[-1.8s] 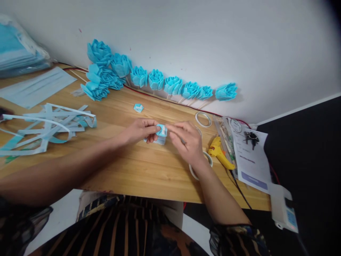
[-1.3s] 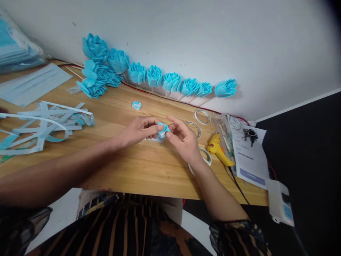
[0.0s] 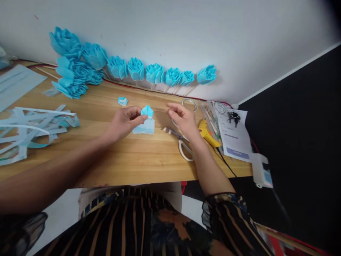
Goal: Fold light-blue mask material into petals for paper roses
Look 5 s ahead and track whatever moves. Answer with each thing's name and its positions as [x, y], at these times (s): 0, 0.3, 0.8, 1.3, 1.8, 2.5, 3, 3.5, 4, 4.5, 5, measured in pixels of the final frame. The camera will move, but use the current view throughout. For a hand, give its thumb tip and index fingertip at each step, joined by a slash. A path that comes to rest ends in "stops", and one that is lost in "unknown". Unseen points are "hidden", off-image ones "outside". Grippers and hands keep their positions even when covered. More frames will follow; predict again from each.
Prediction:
folded light-blue petal: [147, 112] [147, 112] [149, 114] [151, 117] [152, 120] stops
left hand: [149, 118]/[143, 121] [148, 117]/[142, 121] [148, 118]/[143, 125] [150, 120]/[142, 129] [150, 122]/[142, 131] [151, 123]/[145, 131] stops
right hand: [169, 112]/[165, 106] [169, 128]/[166, 127] [169, 128]/[167, 130] [168, 114]/[164, 115] [163, 120]/[155, 120] [161, 120]/[156, 120] [160, 123]/[154, 124] [161, 125]/[154, 121] [161, 120]/[157, 109] [160, 120]/[159, 122] [162, 119]/[161, 119]

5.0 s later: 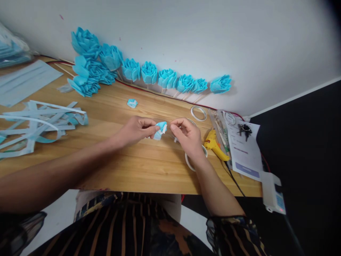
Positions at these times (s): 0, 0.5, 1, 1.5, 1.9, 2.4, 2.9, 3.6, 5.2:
left hand: [160, 128]/[153, 137] [160, 127]/[153, 136] [160, 127]/[153, 136] [161, 130]/[155, 137] [163, 130]/[155, 137] [161, 132]/[157, 135] [162, 133]/[157, 137] [160, 127]/[155, 132] [133, 97]/[131, 100]
right hand: [171, 126]/[170, 126] [169, 128]/[168, 128] [165, 130]/[167, 115] [165, 132]/[164, 117] [166, 132]/[162, 119] [167, 128]/[164, 117] [170, 125]/[167, 119] [164, 129]/[164, 118] unknown

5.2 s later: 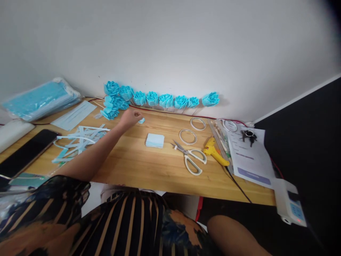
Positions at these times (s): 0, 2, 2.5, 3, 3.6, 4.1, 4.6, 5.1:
rectangular blue-and-white mask piece: [155, 139] [155, 139] [156, 140] [155, 128] [160, 122] [156, 129] stops
left hand: [141, 117]/[141, 119] [159, 140]/[158, 141] [157, 141]/[157, 142] [153, 126]/[152, 128] [148, 118]/[151, 124] [156, 128]/[156, 131] [155, 125]/[159, 131] [159, 132]/[158, 128]

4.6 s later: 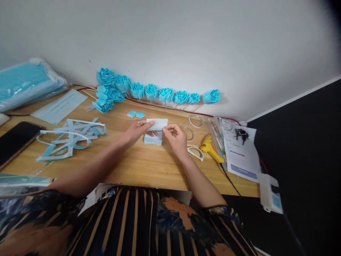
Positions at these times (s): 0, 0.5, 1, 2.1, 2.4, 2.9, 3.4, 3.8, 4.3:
left hand: [156, 122]/[158, 128] [159, 129]/[157, 125] [159, 129]/[158, 132] [157, 126]/[159, 130] [158, 128]/[159, 130] [159, 127]/[160, 132] [156, 127]/[156, 116] [160, 130]/[158, 135] [158, 129]/[152, 136]
right hand: [163, 129]/[165, 129] [163, 128]/[166, 122] [162, 130]/[164, 120] [164, 131]/[163, 133] [164, 130]/[165, 132] [165, 129]/[167, 131] [162, 132]/[164, 117] [160, 133]/[161, 119] [160, 133]/[158, 125]

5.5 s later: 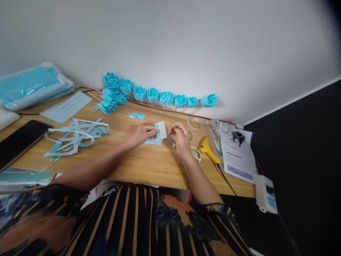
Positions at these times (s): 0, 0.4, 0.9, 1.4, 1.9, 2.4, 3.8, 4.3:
rectangular blue-and-white mask piece: [160, 130] [160, 129] [158, 125] [159, 124] [161, 129] [154, 124] [159, 128] [161, 126]
left hand: [161, 131]/[155, 138] [160, 130]/[155, 137] [158, 126]/[155, 131] [159, 127]/[158, 131] [161, 132]/[161, 134] [155, 122]/[156, 125] [161, 130]/[159, 134] [161, 130]/[158, 135]
right hand: [174, 127]/[171, 128] [174, 130]/[172, 131] [180, 123]/[177, 120] [161, 132]/[163, 118] [160, 135]/[163, 119] [163, 137]/[158, 127] [163, 131]/[164, 127] [164, 131]/[163, 128]

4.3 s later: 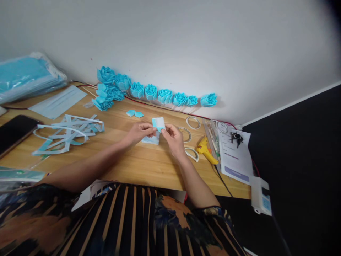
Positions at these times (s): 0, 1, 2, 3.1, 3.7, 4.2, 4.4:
rectangular blue-and-white mask piece: [158, 124] [160, 126] [158, 135] [160, 122] stops

